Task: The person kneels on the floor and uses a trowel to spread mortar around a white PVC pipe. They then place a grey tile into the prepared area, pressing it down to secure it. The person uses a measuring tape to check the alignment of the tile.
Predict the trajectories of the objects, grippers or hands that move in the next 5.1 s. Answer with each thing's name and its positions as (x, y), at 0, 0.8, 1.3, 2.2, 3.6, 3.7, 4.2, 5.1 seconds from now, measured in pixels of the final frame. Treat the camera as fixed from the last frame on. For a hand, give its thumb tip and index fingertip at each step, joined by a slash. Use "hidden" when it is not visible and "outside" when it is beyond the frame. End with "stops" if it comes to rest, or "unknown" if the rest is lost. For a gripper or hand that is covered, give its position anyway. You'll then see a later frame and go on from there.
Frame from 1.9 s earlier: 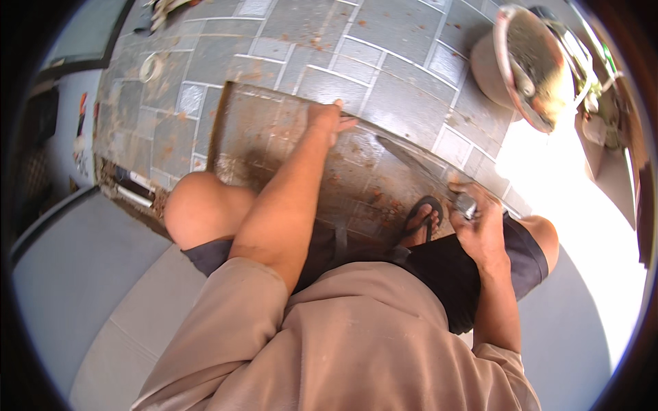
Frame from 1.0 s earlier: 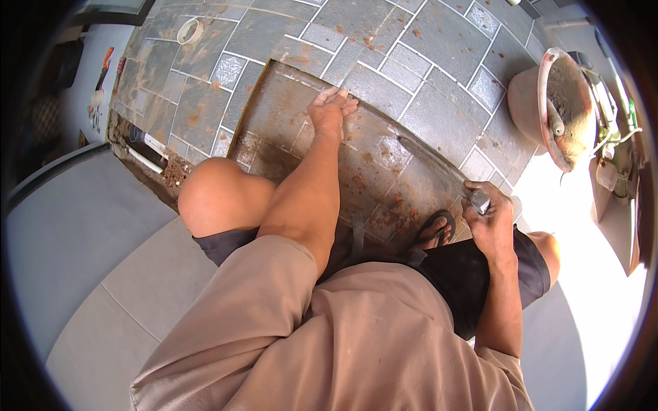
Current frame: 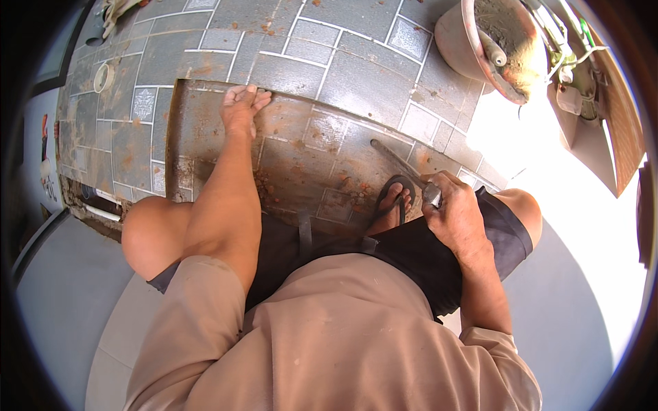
hatchet with wooden handle: (407, 171) (425, 170) (421, 168) (404, 158) (394, 31) (388, 16) (395, 25) (395, 25)
white marker pen: hidden hidden hidden hidden (524, 176) (524, 176) (524, 176) (517, 145)
left hand: (254, 86)/(249, 87) (251, 88)/(247, 88) (252, 88)/(247, 88) (253, 89)/(253, 87) (241, 92)/(238, 98) (222, 89)/(219, 93) (173, 95)/(178, 100) (139, 172)/(139, 184)
right hand: (432, 199)/(428, 179) (437, 204)/(438, 187) (442, 203)/(443, 182) (438, 183)/(434, 164) (372, 73)/(368, 65) (369, 56)/(367, 52) (539, 97)/(542, 94) (513, 150)/(516, 152)

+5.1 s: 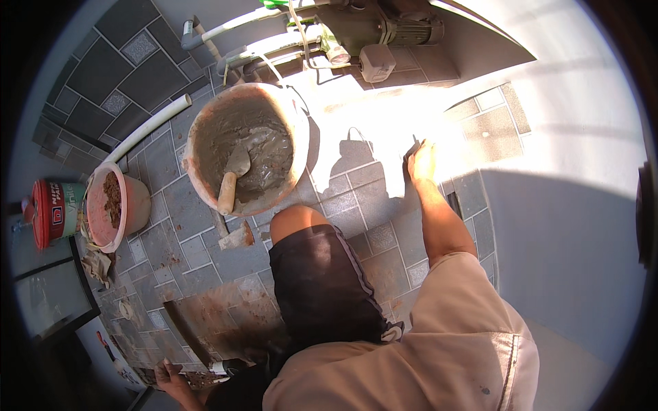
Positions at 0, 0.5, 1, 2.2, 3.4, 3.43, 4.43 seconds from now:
blue and pink tape measure: hidden hidden (387, 107) (203, 241) (199, 295) (202, 301) (262, 306)
white marker pen: (416, 143) hidden hidden (196, 236) (184, 290) (188, 294) (247, 309)
left hand: (166, 359)/(170, 363) (141, 371)/(147, 377) (165, 329)/(166, 329) (155, 292)/(145, 286) (196, 312)/(200, 308) (199, 312)/(205, 306) (214, 309)/(215, 304)
right hand: (413, 155)/(420, 150) (390, 111)/(397, 100) (396, 82)/(365, 80) (203, 245)/(191, 224) (187, 294)/(195, 288) (190, 301)/(198, 295) (263, 312)/(253, 302)

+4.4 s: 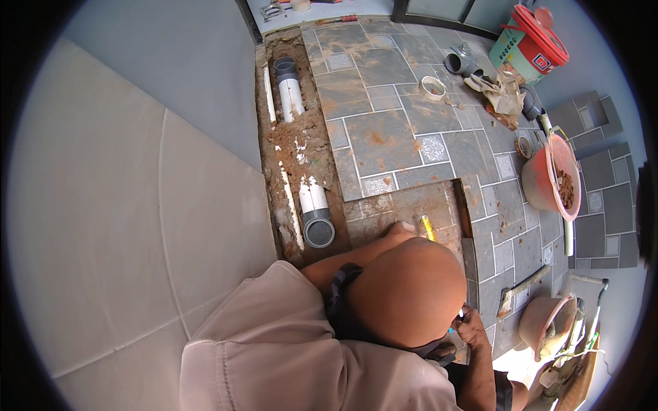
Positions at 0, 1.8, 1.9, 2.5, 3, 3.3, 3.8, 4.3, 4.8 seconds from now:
blue and pink tape measure: (454, 325) (458, 307) (457, 307) (468, 311) (462, 322) (465, 319) (507, 271) hidden hidden
white marker pen: (461, 313) (453, 302) (453, 303) (467, 307) (459, 317) (469, 318) (512, 264) (502, 290) (490, 287)
left hand: (423, 236)/(418, 231) (414, 255)/(406, 254) (414, 256)/(407, 255) (421, 235)/(425, 233) (459, 193)/(460, 188) (450, 199)/(453, 198) (461, 211)/(465, 211) (463, 197)/(469, 203) (462, 188)/(463, 191)
right hand: (445, 323)/(449, 307) (449, 313)/(453, 306) (448, 314)/(452, 307) (458, 318)/(465, 312) (452, 328)/(457, 319) (458, 325)/(463, 314) (499, 270)/(508, 270) (488, 295)/(499, 288) (482, 288)/(488, 286)

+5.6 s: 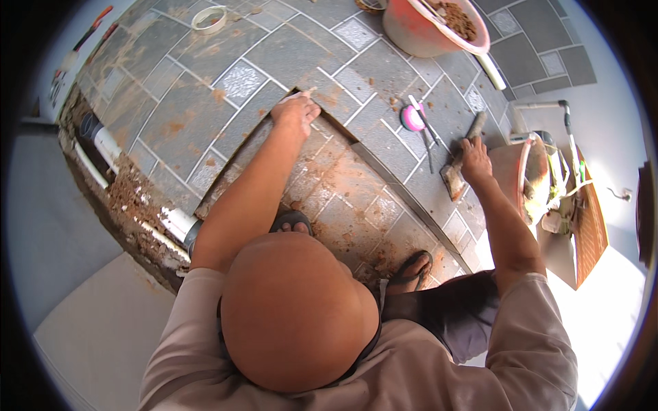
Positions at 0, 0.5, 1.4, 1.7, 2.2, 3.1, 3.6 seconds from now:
hatchet with wooden handle: (466, 152) (464, 149) (327, 180) (317, 160) (315, 147) (309, 157) (310, 153)
left hand: (302, 94)/(302, 96) (259, 117)/(266, 113) (189, 128)/(187, 123) (188, 127)/(184, 122) (190, 128)/(188, 123) (181, 131)/(179, 126) (184, 130)/(182, 125)
right hand: (462, 154)/(457, 142) (461, 159)/(452, 153) (317, 169)/(333, 159) (303, 149)/(317, 142) stops

